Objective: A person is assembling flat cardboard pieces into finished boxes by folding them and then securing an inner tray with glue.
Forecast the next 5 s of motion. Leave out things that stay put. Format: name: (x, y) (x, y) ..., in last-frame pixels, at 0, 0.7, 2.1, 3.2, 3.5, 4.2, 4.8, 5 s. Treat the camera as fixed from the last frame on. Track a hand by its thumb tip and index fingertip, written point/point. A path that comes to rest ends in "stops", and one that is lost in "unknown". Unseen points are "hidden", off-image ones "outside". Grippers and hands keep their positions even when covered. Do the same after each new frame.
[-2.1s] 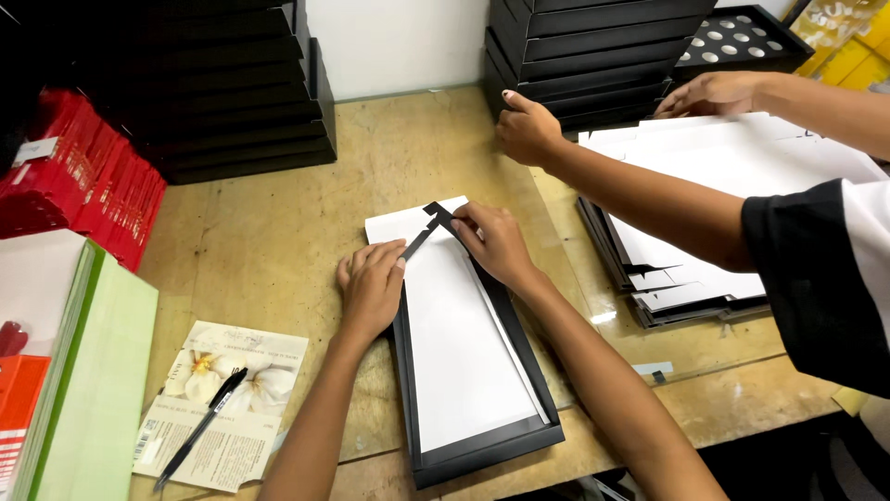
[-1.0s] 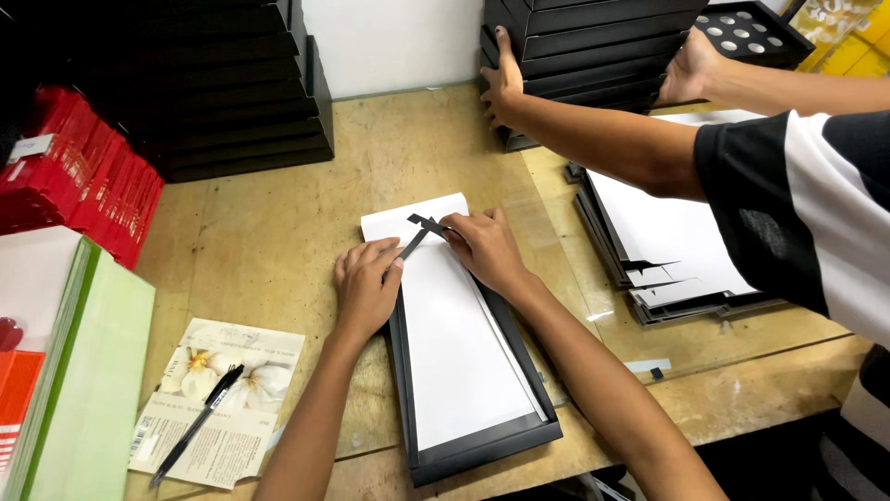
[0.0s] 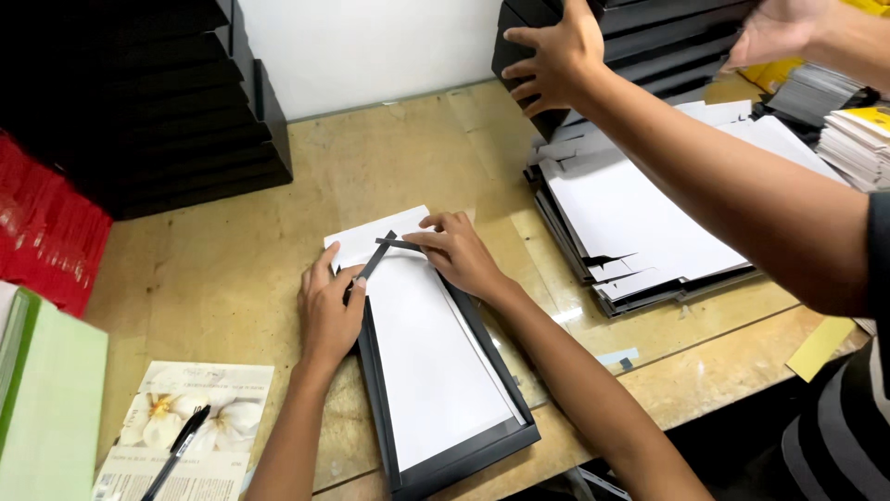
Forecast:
black cardboard box with white interior: (431, 359) (424, 361) (431, 382) (456, 405) (455, 402) (464, 420) (460, 433) (466, 440)
left hand: (358, 283)/(364, 270) (347, 297)/(366, 277) (384, 299)/(366, 315) (383, 346)/(396, 328) (384, 342)/(389, 326) (392, 346)/(391, 329) (389, 367)/(393, 350) (399, 366)/(397, 328)
right hand: (426, 251)/(408, 240) (426, 251)/(419, 250) (438, 285)/(453, 243) (480, 315)/(481, 311) (473, 311)/(486, 308) (470, 320)/(478, 305) (493, 348)/(487, 326) (474, 339)/(473, 317)

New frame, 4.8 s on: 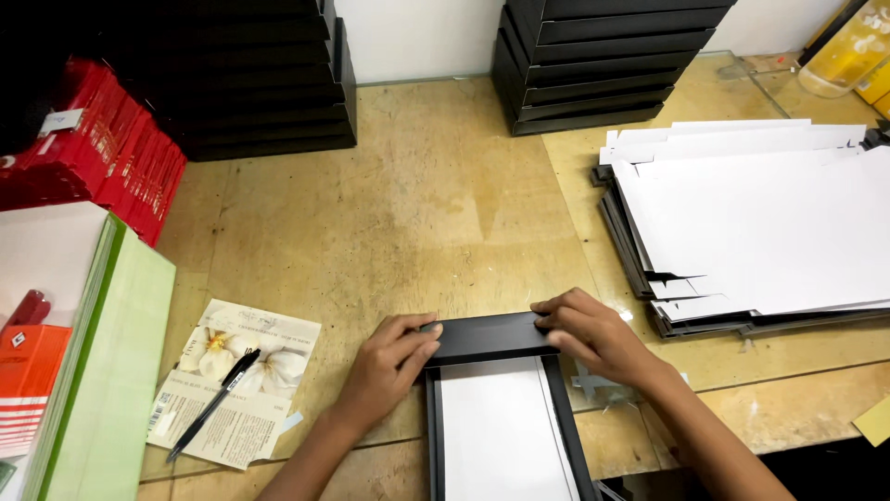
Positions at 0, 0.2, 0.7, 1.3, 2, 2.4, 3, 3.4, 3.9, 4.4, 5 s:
black cardboard box with white interior: (498, 424) (501, 432) (499, 430) (512, 381) (495, 287) stops
left hand: (437, 347)/(442, 331) (443, 347)/(446, 309) (422, 340)/(420, 334) (402, 311)/(401, 306) (465, 380)/(440, 351) (465, 372)/(441, 351) (463, 370)/(445, 350) (461, 369)/(447, 348) (460, 371)/(439, 352) (460, 372)/(431, 349) (456, 379)/(466, 300)
right hand: (544, 347)/(538, 324) (524, 335)/(525, 313) (539, 338)/(522, 319) (505, 273)/(491, 260) (480, 374)/(490, 335) (475, 365)/(483, 343) (476, 365)/(488, 340) (484, 359)/(499, 329) (451, 392)/(459, 363) (439, 403)/(445, 374) (436, 389)/(447, 368)

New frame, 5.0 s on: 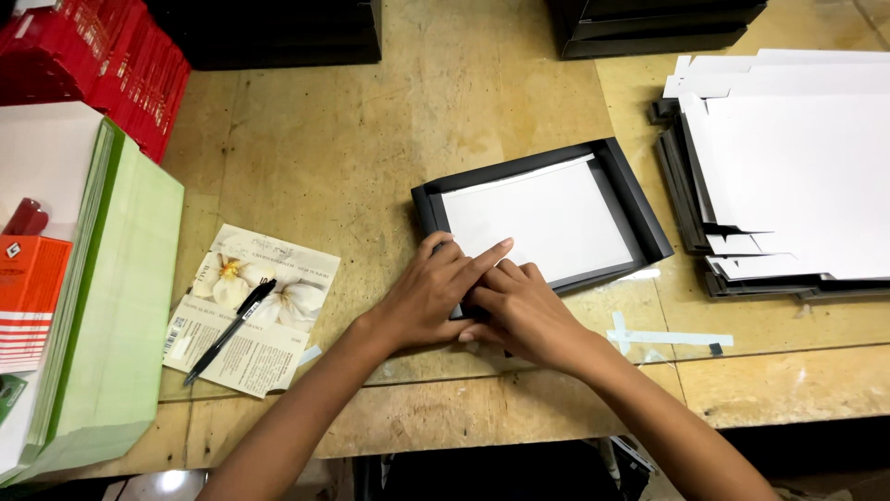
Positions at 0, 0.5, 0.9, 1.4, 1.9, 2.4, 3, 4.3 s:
black cardboard box with white interior: (537, 225) (495, 215) (491, 252) (498, 243) (500, 239) (503, 235) (507, 233) (498, 222)
left hand: (487, 326)/(506, 243) (489, 337)/(473, 304) (512, 348)/(512, 321) (513, 351)/(517, 332) (511, 350)/(516, 339) (513, 346)/(515, 338) (507, 341)/(509, 329) (452, 280)/(471, 283)
right hand: (465, 335)/(478, 314) (572, 313)/(558, 299) (578, 344)/(570, 321) (562, 361)/(542, 331) (549, 366)/(550, 340) (535, 368)/(543, 339) (507, 378)/(523, 346) (562, 291)/(558, 291)

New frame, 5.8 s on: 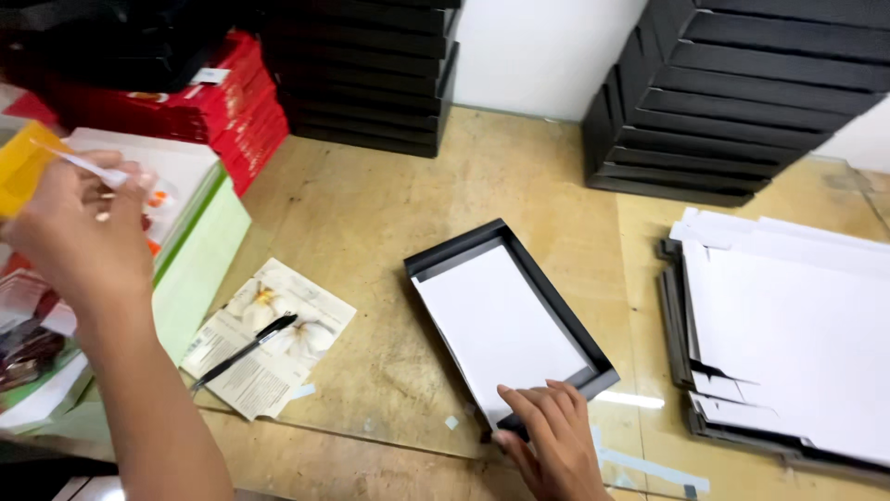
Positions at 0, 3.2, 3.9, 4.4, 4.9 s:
black cardboard box with white interior: (505, 327) (497, 336) (499, 341) stops
small translucent glue bottle: (132, 184) (601, 374) (599, 363) (606, 373) (581, 379)
black insert tray with round holes: hidden hidden hidden (306, 153) (327, 235)
white-lined insert tray with round holes: hidden hidden hidden (353, 175) (347, 251)
black insert tray with round holes: hidden hidden hidden (350, 217) (373, 257)
right hand: (494, 433)/(502, 392) (589, 380)/(584, 370) (586, 369)/(589, 354) (595, 368)/(600, 369) (571, 381)/(581, 371)

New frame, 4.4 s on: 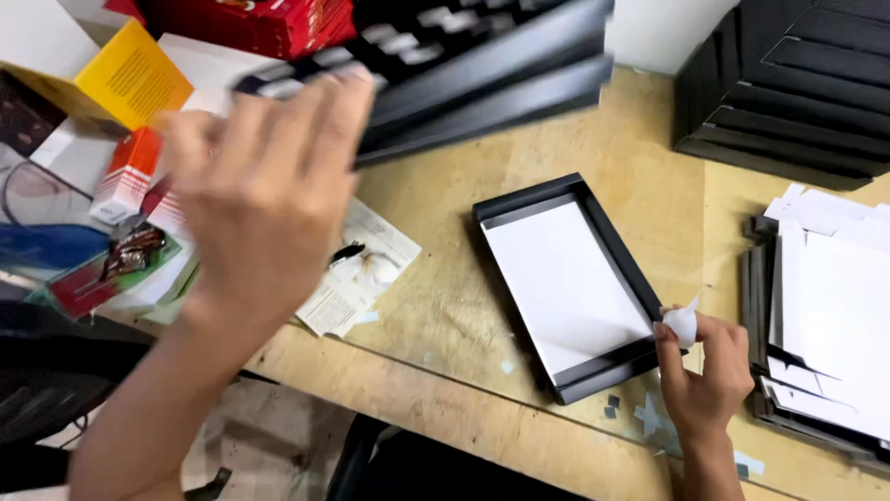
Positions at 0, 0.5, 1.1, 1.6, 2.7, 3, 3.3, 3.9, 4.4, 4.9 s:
black cardboard box with white interior: (570, 285) (569, 284) (561, 296) (571, 312) (571, 315) (571, 315) (571, 315) (572, 316) (572, 306) (574, 305)
small translucent glue bottle: (680, 323) (663, 341) (672, 349) (654, 236) (633, 221) (633, 221) (632, 222) (662, 220) (689, 315) (684, 351)
black insert tray with round holes: (417, 45) (400, 154) (390, 143) stops
white-lined insert tray with round holes: (452, 81) (415, 175) (392, 158) stops
black insert tray with round holes: (466, 114) (448, 180) (428, 168) stops
left hand: (344, 113)/(346, 54) (409, 223)/(426, 172) (508, 281)/(506, 257) (546, 200)/(544, 198) stops
right hand: (668, 317)/(675, 318) (642, 326)/(655, 318) (632, 361)/(631, 346) (643, 242)/(642, 232) (619, 232)/(622, 232) (617, 231)/(621, 231) (618, 232)/(621, 231) (656, 232)/(653, 233) (667, 331)/(666, 333) (643, 367)/(644, 370)

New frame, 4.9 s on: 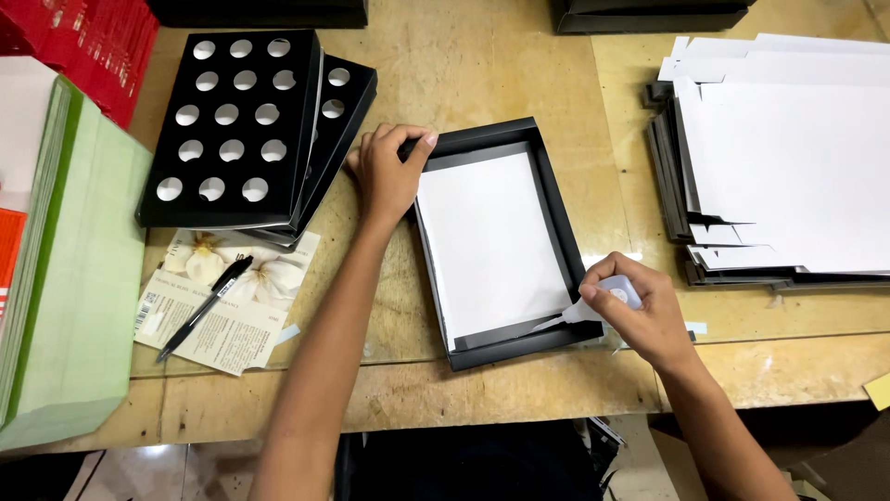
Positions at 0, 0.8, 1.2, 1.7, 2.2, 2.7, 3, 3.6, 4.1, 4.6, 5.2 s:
black cardboard box with white interior: (499, 242) (489, 226) (489, 226) (491, 243) stops
small translucent glue bottle: (601, 299) (609, 261) (606, 257) (651, 230) (652, 285) (652, 285) (652, 285) (644, 258) (661, 251) stops
black insert tray with round holes: (232, 128) (232, 128) (232, 128) (232, 128) (232, 128) (238, 138) (233, 136) (244, 112) (402, 145) (494, 169) (495, 222)
white-lined insert tray with round holes: (242, 145) (242, 145) (242, 145) (242, 145) (242, 145) (242, 145) (242, 145) (248, 198) (313, 210) (295, 203) (295, 202)
left hand: (435, 134)/(429, 133) (421, 142)/(409, 127) (421, 144)/(410, 128) (401, 131)/(392, 115) (302, 157)/(266, 120) (201, 119)/(144, 86) (177, 111)/(133, 82) (147, 103)/(133, 86) (316, 172)/(312, 159) (390, 311)/(372, 246) (435, 215)/(417, 170)
right hand: (579, 287)/(581, 288) (587, 265)/(588, 267) (589, 267)/(588, 265) (631, 250)/(634, 222) (675, 276)/(702, 220) (657, 270)/(680, 236) (655, 316)/(619, 283) (639, 255)/(660, 226) (580, 218)/(589, 145) (564, 187)/(577, 141) (555, 246)/(560, 168)

